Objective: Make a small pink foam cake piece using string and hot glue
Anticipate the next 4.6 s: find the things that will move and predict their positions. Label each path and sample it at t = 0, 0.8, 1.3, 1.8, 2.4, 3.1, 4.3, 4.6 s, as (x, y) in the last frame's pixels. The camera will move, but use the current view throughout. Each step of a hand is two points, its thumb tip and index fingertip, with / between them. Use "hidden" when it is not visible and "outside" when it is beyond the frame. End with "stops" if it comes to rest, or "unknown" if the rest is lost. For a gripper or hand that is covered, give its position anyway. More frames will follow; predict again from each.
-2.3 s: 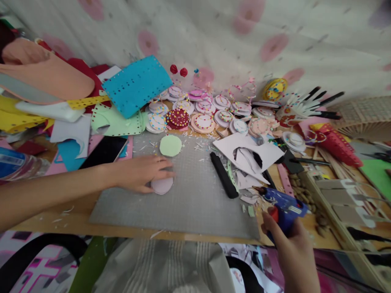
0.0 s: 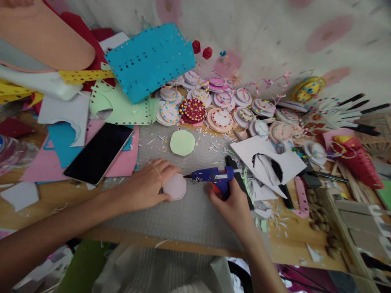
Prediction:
right hand: (211, 187)/(217, 178) (209, 186)/(216, 180) (211, 186)/(217, 182) (212, 186)/(218, 181) (213, 188)/(218, 183) (216, 189)/(218, 181) (219, 193)/(221, 187) (220, 197)/(221, 188)

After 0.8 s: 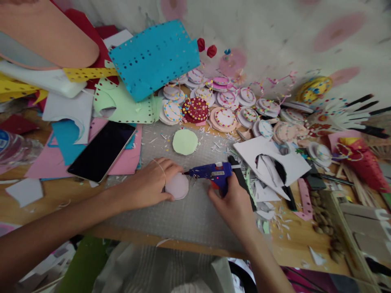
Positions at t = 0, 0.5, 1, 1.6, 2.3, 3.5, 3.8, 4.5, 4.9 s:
blue hot glue gun: (215, 174) (215, 174) (216, 175) (216, 176) (215, 177) (219, 181) (219, 182) (219, 188) (219, 189)
right hand: (212, 186)/(218, 180) (213, 186)/(219, 181) (215, 186)/(220, 181) (216, 188)/(221, 183) (218, 189)/(220, 181) (221, 193)/(223, 187) (222, 197)/(223, 188) (223, 203)/(223, 192) (223, 206)/(224, 195)

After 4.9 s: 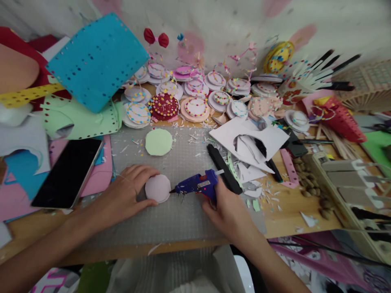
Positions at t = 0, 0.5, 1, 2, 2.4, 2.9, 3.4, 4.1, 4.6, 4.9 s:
blue hot glue gun: (202, 183) (200, 177) (197, 171) (222, 173) (285, 189) (292, 186) (288, 194) (288, 201) stops
thin pale string: (128, 181) (128, 181) (128, 181) hidden hidden (131, 196) (127, 198) (133, 203) (133, 200) (135, 199)
right hand: (208, 199)/(208, 187) (205, 191)/(206, 181) (201, 185)/(203, 173) (218, 181)/(225, 185) (279, 196)/(282, 210) (289, 195)/(284, 205) (299, 196)/(302, 200) (185, 210)/(183, 203) (186, 209)/(181, 202) (188, 209)/(182, 203)

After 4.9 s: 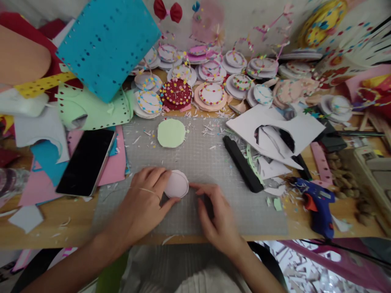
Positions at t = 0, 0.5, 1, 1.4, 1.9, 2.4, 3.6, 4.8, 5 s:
pale pink foam disc: (177, 185) (177, 184) (177, 185) (174, 185) (187, 148) (207, 139) (196, 151) stops
thin pale string: (148, 190) (151, 189) (150, 190) (146, 184) (148, 167) (197, 172) (170, 180) (173, 179) (171, 176)
left hand: (174, 195)/(172, 173) (175, 194)/(173, 173) (173, 193)/(172, 174) (173, 193)/(172, 175) (188, 161)/(176, 134) (184, 176)/(189, 135) (175, 152)/(173, 151) (178, 150)/(173, 148) (179, 148)/(174, 150)
right hand: (202, 203)/(196, 197) (198, 213)/(188, 207) (191, 211)/(181, 195) (200, 196)/(194, 182) (196, 160)/(186, 157) (214, 140)/(209, 144) (203, 153)/(202, 162) stops

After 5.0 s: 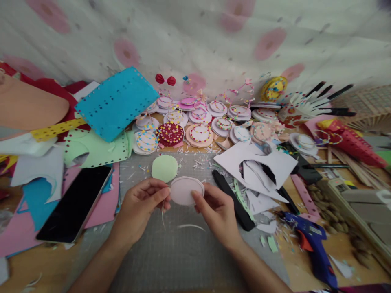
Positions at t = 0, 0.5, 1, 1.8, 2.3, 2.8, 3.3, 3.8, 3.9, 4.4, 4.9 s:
pale pink foam disc: (187, 191) (190, 187) (190, 188) (188, 190) (191, 193) (189, 195) (191, 236) (200, 256) (200, 254) (204, 251) (165, 226)
thin pale string: (163, 218) (161, 209) (172, 210) (171, 214) (205, 218) (200, 220) (186, 280) outside outside outside (171, 253)
left hand: (171, 188)/(167, 189) (168, 187)/(168, 193) (174, 191)/(173, 199) (173, 193)/(173, 190) (180, 198)/(179, 198) (181, 203)/(179, 194) (178, 249)/(179, 235) (188, 271)/(187, 256) (188, 271)/(188, 256) (196, 260)/(189, 253) (151, 242)/(148, 225)
right hand: (192, 192)/(191, 200) (194, 187)/(192, 194) (195, 189)/(193, 195) (192, 191)/(189, 189) (182, 197)/(191, 189) (182, 195)/(189, 192) (183, 237)/(185, 222) (186, 250)/(191, 240) (186, 247)/(192, 237) (194, 247)/(195, 232) (311, 184)/(310, 185)

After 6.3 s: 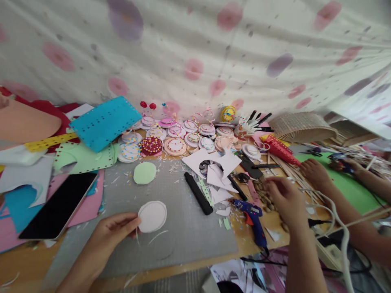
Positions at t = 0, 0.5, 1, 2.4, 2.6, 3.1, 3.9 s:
pale pink foam disc: (152, 216) (158, 207) (155, 210) (154, 212) (154, 212) (154, 211) (151, 209)
blue hot glue gun: (252, 216) (253, 214) (249, 191) (181, 186) (181, 186) (182, 186) (186, 184)
thin pale string: (153, 239) (149, 231) (149, 239) (143, 240) (144, 240) (143, 240) (140, 234)
left hand: (140, 220)/(141, 220) (151, 204)/(151, 207) (151, 206)/(152, 208) (151, 206)/(152, 208) (150, 207)/(151, 208) (150, 206)/(151, 207) (147, 203)/(148, 204)
right hand: (267, 185)/(264, 182) (245, 217)/(254, 226) (236, 195)/(249, 195) (184, 192)/(187, 182) (184, 193)/(188, 182) (186, 192)/(189, 181) (189, 191)/(191, 180)

